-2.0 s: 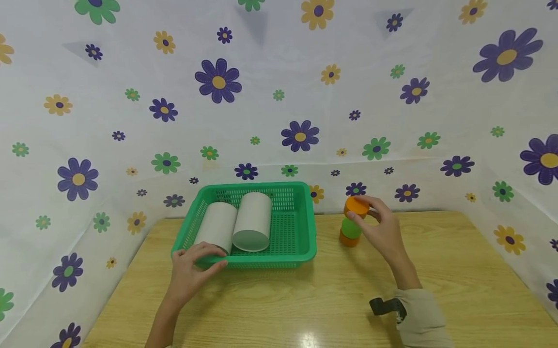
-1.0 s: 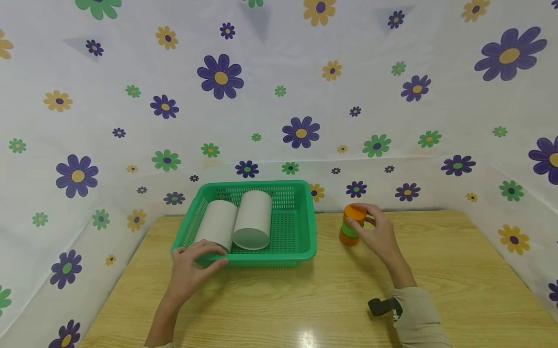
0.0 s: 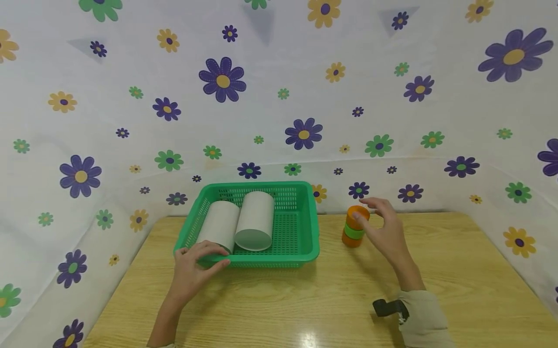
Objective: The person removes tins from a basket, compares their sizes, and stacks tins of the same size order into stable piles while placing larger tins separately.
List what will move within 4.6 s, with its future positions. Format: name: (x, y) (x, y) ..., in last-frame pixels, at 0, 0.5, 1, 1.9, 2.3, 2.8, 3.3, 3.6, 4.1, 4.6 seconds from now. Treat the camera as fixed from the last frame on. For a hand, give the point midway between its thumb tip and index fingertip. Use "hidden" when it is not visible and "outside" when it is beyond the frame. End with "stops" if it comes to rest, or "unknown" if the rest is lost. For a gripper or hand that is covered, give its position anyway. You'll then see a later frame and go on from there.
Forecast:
right hand: (356, 208) (352, 205) (333, 209) (281, 212) (274, 209) (263, 207) (258, 202) stops

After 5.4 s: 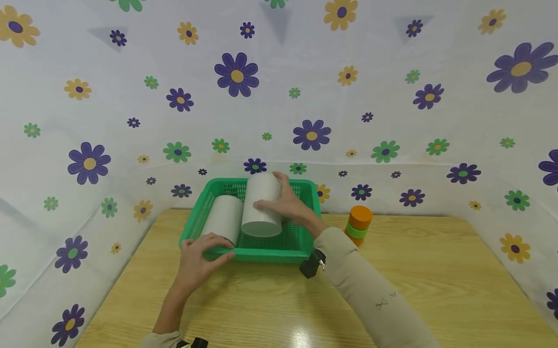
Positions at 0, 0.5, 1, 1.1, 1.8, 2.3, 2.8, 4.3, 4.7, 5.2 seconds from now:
large white tin: (262, 205) (273, 202) (286, 201) (289, 200) (327, 202) (359, 204) (390, 205) (404, 219) (402, 221) (403, 226)
right hand: (267, 187) (279, 185) (297, 186) (302, 184) (342, 190) (374, 194) (403, 198) (406, 211) (403, 213) (402, 218)

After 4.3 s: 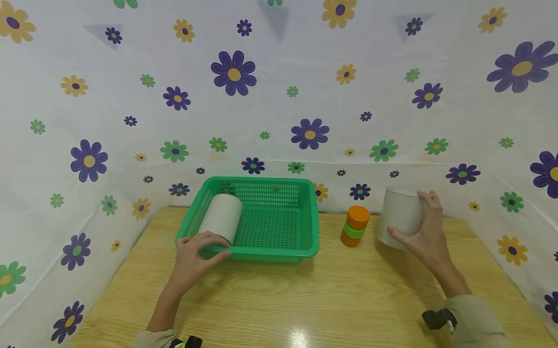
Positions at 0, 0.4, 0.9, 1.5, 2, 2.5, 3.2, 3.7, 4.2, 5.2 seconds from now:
right hand: (404, 211) (401, 213) (400, 217) (400, 219) (404, 218) (406, 211) (359, 204) (324, 196) (294, 194) (254, 198)

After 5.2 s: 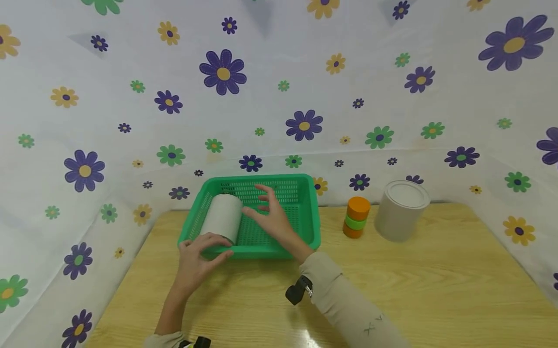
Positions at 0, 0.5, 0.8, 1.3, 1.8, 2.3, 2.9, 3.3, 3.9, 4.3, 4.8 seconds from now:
large white tin: (221, 220) (221, 220) (221, 220) (221, 220) (221, 221) (224, 217) (239, 206) (254, 202) (275, 204) (301, 218) (347, 239)
right hand: (253, 195) (241, 198) (236, 199) (231, 200) (229, 201) (232, 198) (246, 184) (261, 181) (284, 182) (312, 196) (359, 218)

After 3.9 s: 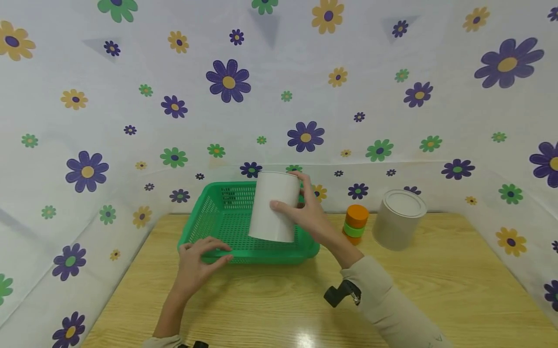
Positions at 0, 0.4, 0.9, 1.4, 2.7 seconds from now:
large white tin: (275, 207) (300, 222) (345, 243) (382, 251) (419, 267)
right hand: (284, 186) (311, 201) (357, 223) (389, 238) (418, 261)

